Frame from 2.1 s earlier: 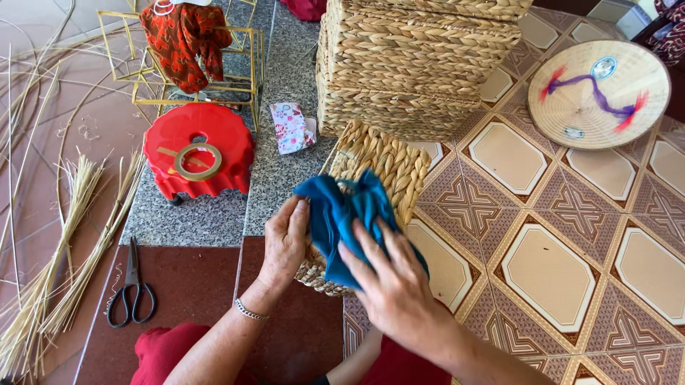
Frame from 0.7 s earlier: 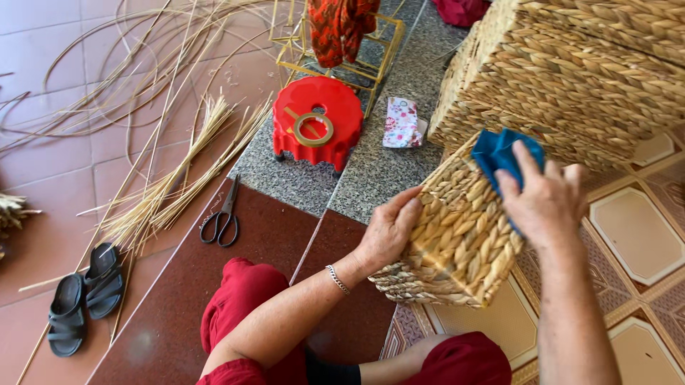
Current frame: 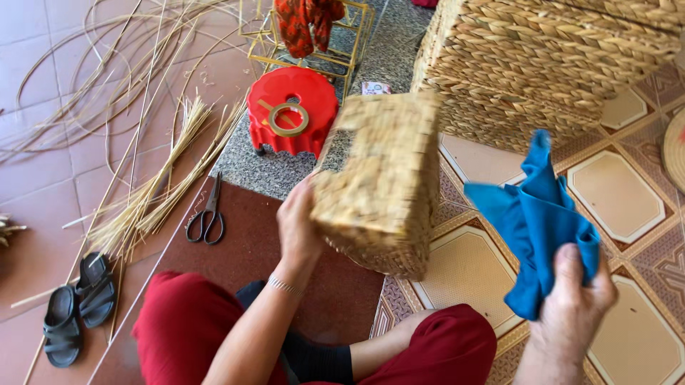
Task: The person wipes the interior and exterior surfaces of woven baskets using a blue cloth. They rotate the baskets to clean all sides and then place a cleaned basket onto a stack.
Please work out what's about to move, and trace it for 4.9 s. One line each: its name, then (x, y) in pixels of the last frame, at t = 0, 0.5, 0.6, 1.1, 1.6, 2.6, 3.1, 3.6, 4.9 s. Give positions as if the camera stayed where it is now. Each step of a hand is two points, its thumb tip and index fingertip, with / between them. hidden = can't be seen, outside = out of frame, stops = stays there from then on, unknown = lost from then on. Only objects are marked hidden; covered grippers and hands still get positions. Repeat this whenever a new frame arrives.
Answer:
blue cloth: (535, 227) (398, 225) (397, 221) (339, 242) (413, 179) (321, 251) (402, 223) (468, 224) (308, 248)
shallow woven basket: (380, 182) (319, 237) (319, 229) (366, 225) (361, 233) (369, 225) (363, 231) (361, 229) (388, 213)
left hand: (308, 191)/(318, 177) (249, 279)/(258, 269) (241, 265)/(254, 254) (322, 287)/(304, 258) (328, 288)/(304, 255) (321, 284)/(303, 259) (318, 280)/(298, 254) (306, 269)/(294, 247) (332, 287)/(308, 241)
right hand: (553, 248)/(556, 231) (401, 241)/(401, 218) (402, 241)/(400, 217) (331, 278)/(327, 250) (392, 194)/(404, 174) (339, 282)/(331, 249) (393, 255)/(404, 225) (462, 232)/(476, 213) (332, 268)/(314, 251)

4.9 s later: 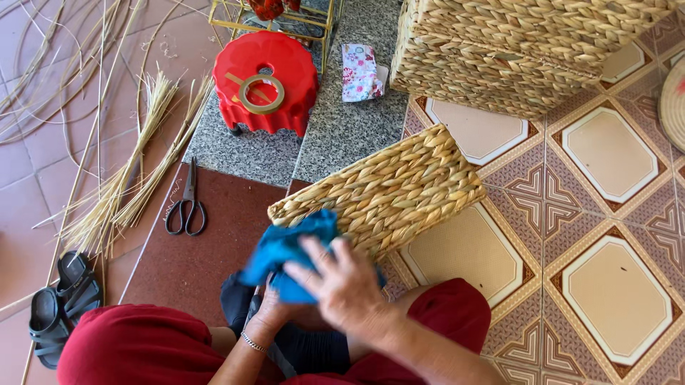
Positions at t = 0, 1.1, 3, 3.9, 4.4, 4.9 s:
blue cloth: (291, 252) (461, 156) hidden (323, 257) (430, 195) (365, 237)
shallow woven basket: (380, 200) (383, 214) (363, 225) (354, 183) (351, 185) (355, 190)
left hand: (325, 282)/(295, 237) (342, 289)/(293, 231) (306, 206)/(300, 201) (315, 254)/(311, 229) (331, 271)/(316, 233) (320, 270)/(286, 220)
right hand: (319, 271)/(298, 256) (457, 184)/(465, 150) unknown

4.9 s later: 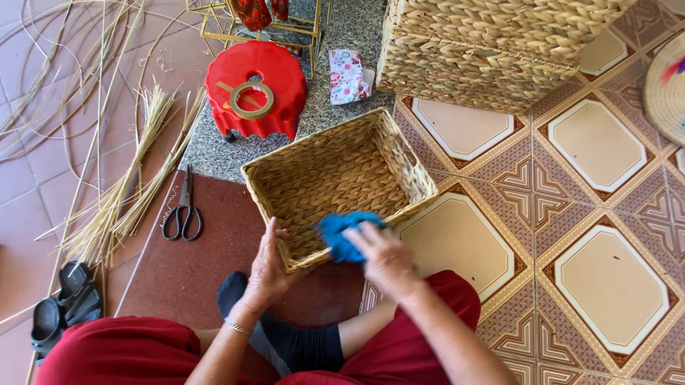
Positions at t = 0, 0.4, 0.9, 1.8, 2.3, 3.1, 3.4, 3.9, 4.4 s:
blue cloth: (347, 233) (436, 211) (390, 159) (413, 190) (437, 190) (408, 194) (331, 203) (429, 190) (247, 246)
shallow woven basket: (337, 188) (321, 201) (326, 204) (340, 211) (341, 185) (349, 217) (368, 212) (355, 222) (371, 209)
left hand: (305, 269)/(270, 219) (267, 262)/(239, 210) (261, 240)/(249, 213) (265, 231)/(258, 212) (273, 240)/(262, 228) (297, 268)/(267, 228) (291, 267)/(279, 231) (292, 270)/(279, 231) (298, 269)/(292, 238)
right hand: (370, 246)/(349, 232) (433, 225)/(436, 195) (395, 160)/(398, 129) (409, 174)/(426, 169) (447, 185)/(453, 177) (405, 220)/(416, 192) (329, 230)/(327, 208) (420, 185)/(434, 162) (269, 257)/(256, 235)

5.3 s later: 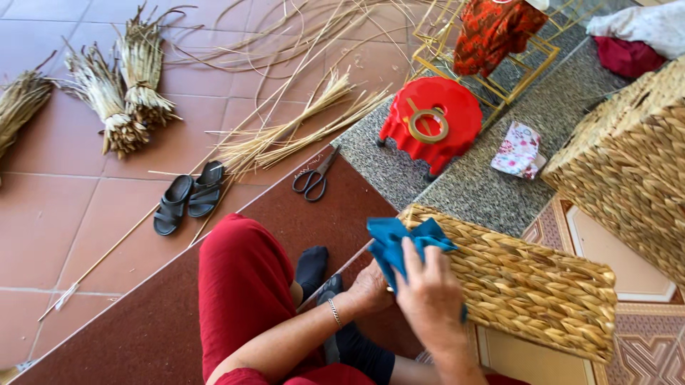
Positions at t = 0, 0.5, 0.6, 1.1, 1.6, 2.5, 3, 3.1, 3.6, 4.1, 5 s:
blue cloth: (405, 244) (523, 267) (546, 272) (505, 266) (573, 326) (431, 287) (515, 336) (527, 332) (480, 236) (409, 218) (399, 229)
shallow woven basket: (503, 280) (495, 268) (499, 265) (483, 272) (482, 254) (473, 230) (455, 257) (452, 259) (463, 257) stops
left hand: (399, 286)/(408, 249) (396, 289)/(395, 230) (400, 289)/(397, 231) (383, 280)/(388, 237) (414, 264)/(412, 212) (417, 217)/(397, 185) (409, 206)/(405, 185) (409, 204)/(407, 184) (408, 220)/(402, 182) (409, 208)/(405, 184) (409, 209)/(402, 184)

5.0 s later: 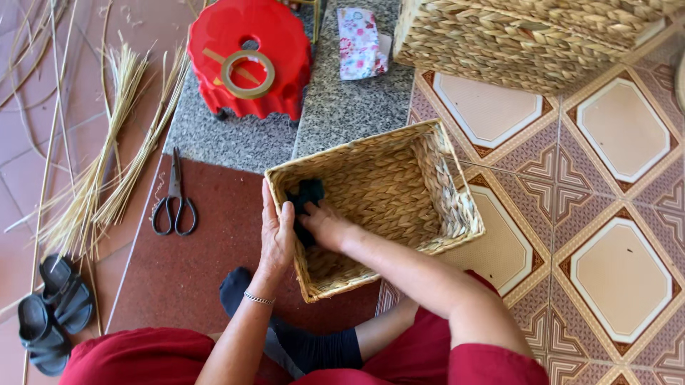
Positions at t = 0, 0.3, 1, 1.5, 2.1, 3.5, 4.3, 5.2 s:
blue cloth: (305, 205) (389, 188) (368, 224) (392, 213) (392, 213) (392, 213) (392, 213) (348, 214)
shallow woven basket: (372, 209) (370, 217) (364, 208) (344, 192) stops
deep woven basket with handle slots: hidden hidden outside outside outside (602, 74) (512, 164) (570, 194)
left hand: (288, 206)/(266, 179) (291, 212)/(266, 182) (284, 202)/(266, 177) (265, 160)/(235, 129) outside (518, 88)/outside (435, 257)/(455, 206) (337, 220)/(356, 207)
right hand: (316, 230)/(302, 223) (404, 191)/(399, 186) (394, 215)/(377, 207) (502, 187)/(501, 179) (453, 197)/(440, 193) (628, 247)/(594, 186) (542, 234)/(526, 214) (608, 288)/(635, 285)

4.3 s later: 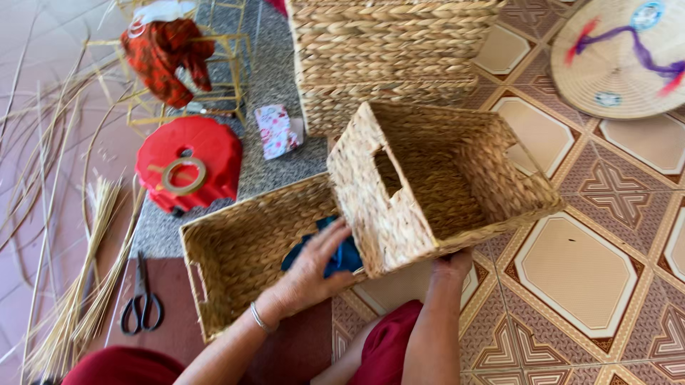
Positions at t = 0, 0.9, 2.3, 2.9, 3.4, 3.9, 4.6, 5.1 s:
blue cloth: (326, 248) (298, 262) (321, 235) (254, 277) (322, 229) (267, 269) (352, 237) (327, 233)
shallow woven basket: (268, 251) (268, 251) (279, 247) stops
deep woven basket with handle slots: (439, 182) (471, 194) (486, 214) stops
left hand: (344, 276)/(345, 227) (287, 270)/(304, 254) (331, 260)/(332, 238) (252, 288)/(256, 282) (319, 246)/(327, 236) (273, 263)/(262, 256) (355, 230)/(356, 222) (325, 216)/(323, 214)
right hand: (473, 236)/(457, 222) (501, 264)/(521, 255) (363, 237)/(363, 223) (364, 235)/(363, 224) (366, 236)/(363, 224) (373, 233)/(364, 222) (387, 233)/(373, 221) (384, 236)/(364, 225)

